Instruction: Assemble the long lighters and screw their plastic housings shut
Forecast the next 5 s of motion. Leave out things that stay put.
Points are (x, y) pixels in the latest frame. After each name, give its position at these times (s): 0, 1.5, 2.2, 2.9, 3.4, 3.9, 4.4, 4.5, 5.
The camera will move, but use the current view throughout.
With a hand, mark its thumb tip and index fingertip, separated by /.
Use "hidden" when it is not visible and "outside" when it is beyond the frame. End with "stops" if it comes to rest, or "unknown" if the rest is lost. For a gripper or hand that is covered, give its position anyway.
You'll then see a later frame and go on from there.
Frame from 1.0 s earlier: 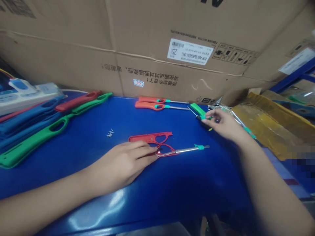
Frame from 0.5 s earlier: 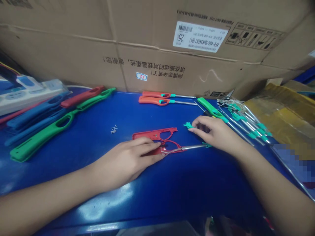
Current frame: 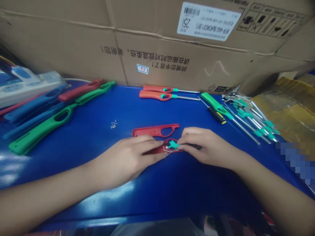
red lighter body with metal tube: (167, 147) (165, 152) (163, 152) (163, 152) (163, 151) (164, 151) stops
small teal plastic trigger: (173, 145) (167, 150) (166, 150) (168, 150) (167, 150) (168, 149) (170, 152) (170, 152) (168, 148)
left hand: (155, 159)/(170, 154) (157, 159)/(171, 146) (158, 158)/(169, 157) (157, 159)/(172, 148) (157, 158)/(169, 145) (156, 159)/(171, 151) (151, 163)/(169, 154) (151, 163)/(168, 154) (153, 163)/(170, 153)
right hand: (181, 146)/(177, 149) (177, 153)/(173, 156) (172, 157)/(169, 157) (176, 151)/(174, 154) (177, 153)/(175, 157) (179, 153)/(173, 157) (180, 151)/(176, 155) (181, 150)/(179, 154) (180, 150)/(181, 155)

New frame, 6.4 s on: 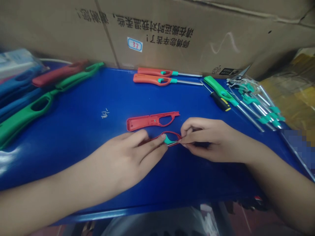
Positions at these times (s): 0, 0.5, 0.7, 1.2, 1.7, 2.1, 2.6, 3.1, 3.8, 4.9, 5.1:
small teal plastic trigger: (168, 140) (168, 141) (168, 140) (167, 140) (171, 142) stops
left hand: (145, 157)/(167, 147) (147, 158)/(165, 148) (147, 158)/(164, 148) (147, 156)/(165, 146) (149, 152)/(170, 140) (146, 155)/(174, 146) (149, 155)/(174, 147) (149, 155)/(174, 147) (146, 156)/(174, 147) (150, 155)/(171, 147) (154, 157)/(169, 144)
right hand: (188, 144)/(184, 149) (187, 144)/(182, 146) (186, 145)/(180, 148) (175, 144)/(171, 145) (174, 146)/(173, 145) (176, 147)/(177, 145) (174, 146)/(178, 146) (175, 145)/(177, 146) (177, 146)/(178, 145) (245, 91)/(248, 84) (242, 93)/(245, 89)

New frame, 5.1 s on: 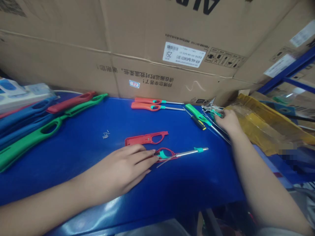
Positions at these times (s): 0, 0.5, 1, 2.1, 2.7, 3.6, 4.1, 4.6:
small translucent gas valve part: hidden hidden (214, 106) (149, 146) (149, 147) (152, 154) stops
left hand: (148, 170)/(161, 159) (145, 166)/(156, 156) (148, 163)/(157, 155) (152, 148)/(152, 151) (148, 148)/(154, 145) (152, 154)/(157, 153) (153, 157)/(160, 152) (152, 158)/(160, 156)
right hand: (214, 116)/(216, 113) (213, 117)/(214, 116) (215, 105)/(212, 106) (165, 158)/(163, 160) (158, 156)/(159, 157) (160, 152)/(159, 155) (159, 152)/(159, 157) (159, 154)/(160, 159)

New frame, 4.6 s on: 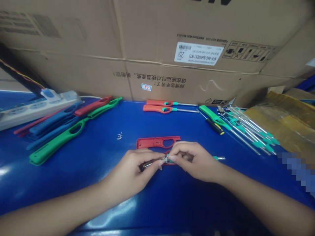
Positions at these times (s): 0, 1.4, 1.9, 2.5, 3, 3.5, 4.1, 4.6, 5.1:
left hand: (163, 163)/(171, 161) (165, 158)/(169, 160) (165, 159)/(170, 160) (164, 157)/(169, 156) (164, 157)/(167, 162) (159, 160)/(160, 160) (155, 163)/(157, 162) (153, 163)/(155, 164) (153, 164)/(155, 165)
right hand: (169, 159)/(171, 164) (169, 155)/(172, 160) (170, 154)/(172, 160) (171, 153)/(171, 157) (170, 156)/(169, 160) (172, 151)/(168, 154) (173, 164)/(162, 158) (169, 172)/(160, 159) (166, 178)/(159, 162)

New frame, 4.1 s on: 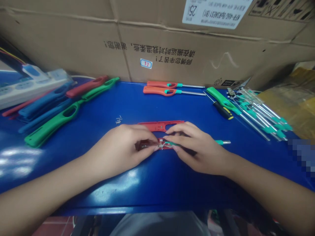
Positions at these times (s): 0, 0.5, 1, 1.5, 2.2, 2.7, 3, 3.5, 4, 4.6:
left hand: (157, 147)/(159, 146) (155, 147)/(157, 148) (154, 148)/(156, 149) (155, 149)/(158, 150) (157, 150)/(158, 151) (157, 150)/(159, 149) (156, 151)/(155, 149) (164, 162)/(174, 148) (160, 154)/(175, 146) (159, 152)/(176, 148)
right hand: (176, 148)/(164, 142) (171, 156)/(162, 144) (168, 161)/(161, 146) (170, 151)/(168, 149) (173, 153)/(168, 149) (184, 145)/(180, 144) (179, 145)/(177, 147) (184, 144)/(176, 146) (183, 142)/(181, 147) (187, 130)/(175, 131)

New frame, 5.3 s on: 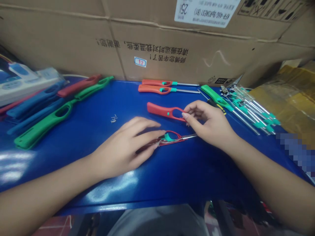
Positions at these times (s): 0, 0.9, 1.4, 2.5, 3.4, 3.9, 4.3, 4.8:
red lighter body with metal tube: (166, 139) (165, 140) (165, 140) (165, 137) (164, 138) (164, 142) (167, 133) (161, 125)
red housing cover half: (168, 112) (159, 138) (159, 139) (159, 136) (158, 136) (159, 141) (159, 133) (153, 125)
left hand: (154, 144)/(166, 134) (149, 149)/(149, 141) (148, 148)/(149, 141) (155, 143)/(152, 141) (153, 126)/(158, 137) (159, 150)/(163, 144) (155, 143)/(157, 137) (151, 132)/(152, 130)
right hand: (183, 115)/(185, 115) (172, 142)/(168, 133) (172, 144)/(167, 133) (173, 139)/(174, 135) (165, 153)/(158, 130) (171, 144)/(166, 142) (182, 135)/(187, 138) (189, 128)/(185, 116)

